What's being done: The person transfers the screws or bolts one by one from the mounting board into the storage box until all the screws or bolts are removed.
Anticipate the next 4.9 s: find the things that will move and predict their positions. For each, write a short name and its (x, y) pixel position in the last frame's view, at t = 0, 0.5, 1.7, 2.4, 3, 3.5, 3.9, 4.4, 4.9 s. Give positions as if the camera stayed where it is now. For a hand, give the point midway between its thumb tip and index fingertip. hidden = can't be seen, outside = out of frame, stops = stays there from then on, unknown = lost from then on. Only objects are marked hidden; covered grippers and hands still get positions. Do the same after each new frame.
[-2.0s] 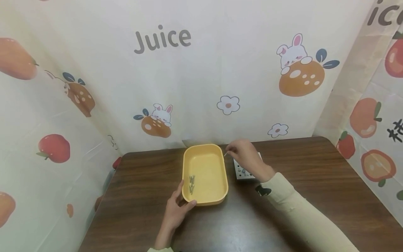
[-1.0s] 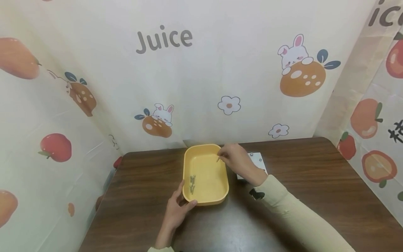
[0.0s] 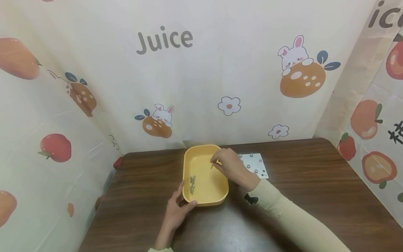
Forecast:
small metal screw: (212, 166) (209, 169) (203, 171) (202, 174) (202, 176) stops
right hand: (212, 164) (210, 166) (203, 170) (205, 171) (208, 171) (208, 171) (208, 171) (206, 169) (204, 167)

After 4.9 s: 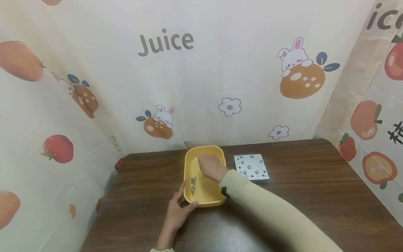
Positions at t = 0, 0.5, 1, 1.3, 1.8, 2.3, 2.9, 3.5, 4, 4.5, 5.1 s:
right hand: (205, 168) (204, 169) (204, 168) (201, 169) (199, 170) (198, 172) (200, 171) (204, 173) (209, 171) (213, 167) (219, 165)

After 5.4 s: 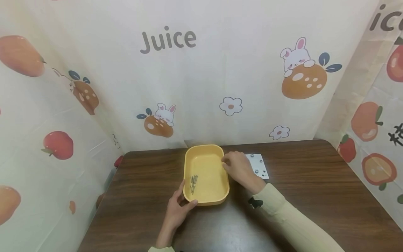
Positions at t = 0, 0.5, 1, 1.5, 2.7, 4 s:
right hand: (224, 164) (229, 165) (234, 163) (239, 161) (244, 159) (245, 161)

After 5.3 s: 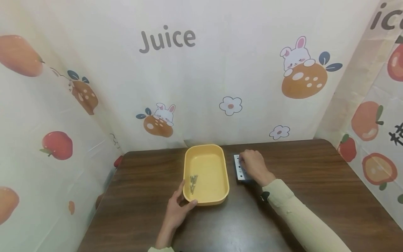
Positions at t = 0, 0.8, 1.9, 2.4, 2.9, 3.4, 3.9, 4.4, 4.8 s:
small metal screw: (242, 161) (242, 162) (242, 161) (243, 161) (244, 158) (242, 157) (235, 157) (225, 158) (220, 159)
right hand: (242, 161) (243, 161) (242, 162) (244, 162) (245, 159) (243, 158) (234, 157) (225, 160) (220, 159)

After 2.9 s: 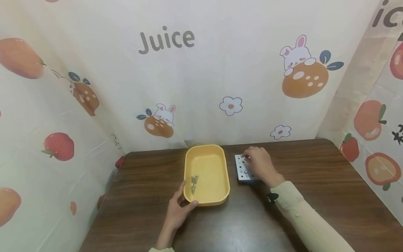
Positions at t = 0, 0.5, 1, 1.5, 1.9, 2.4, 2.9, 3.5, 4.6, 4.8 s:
small metal screw: (244, 158) (242, 158) (235, 158) (226, 158) (220, 159) (215, 160) (212, 160) (208, 161) (203, 164) (203, 164)
right hand: (245, 159) (243, 158) (235, 158) (225, 160) (220, 160) (215, 160) (212, 161) (208, 162) (202, 165) (202, 165)

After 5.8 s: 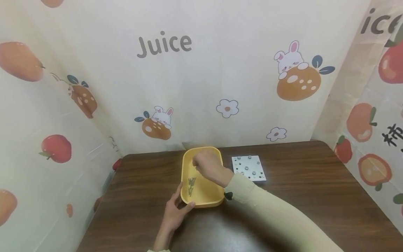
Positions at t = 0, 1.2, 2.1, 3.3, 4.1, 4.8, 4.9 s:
small metal screw: (196, 168) (193, 173) (196, 176) (196, 180) stops
right hand: (196, 168) (197, 170) (197, 171) (196, 173) (202, 171) (206, 169) (207, 169)

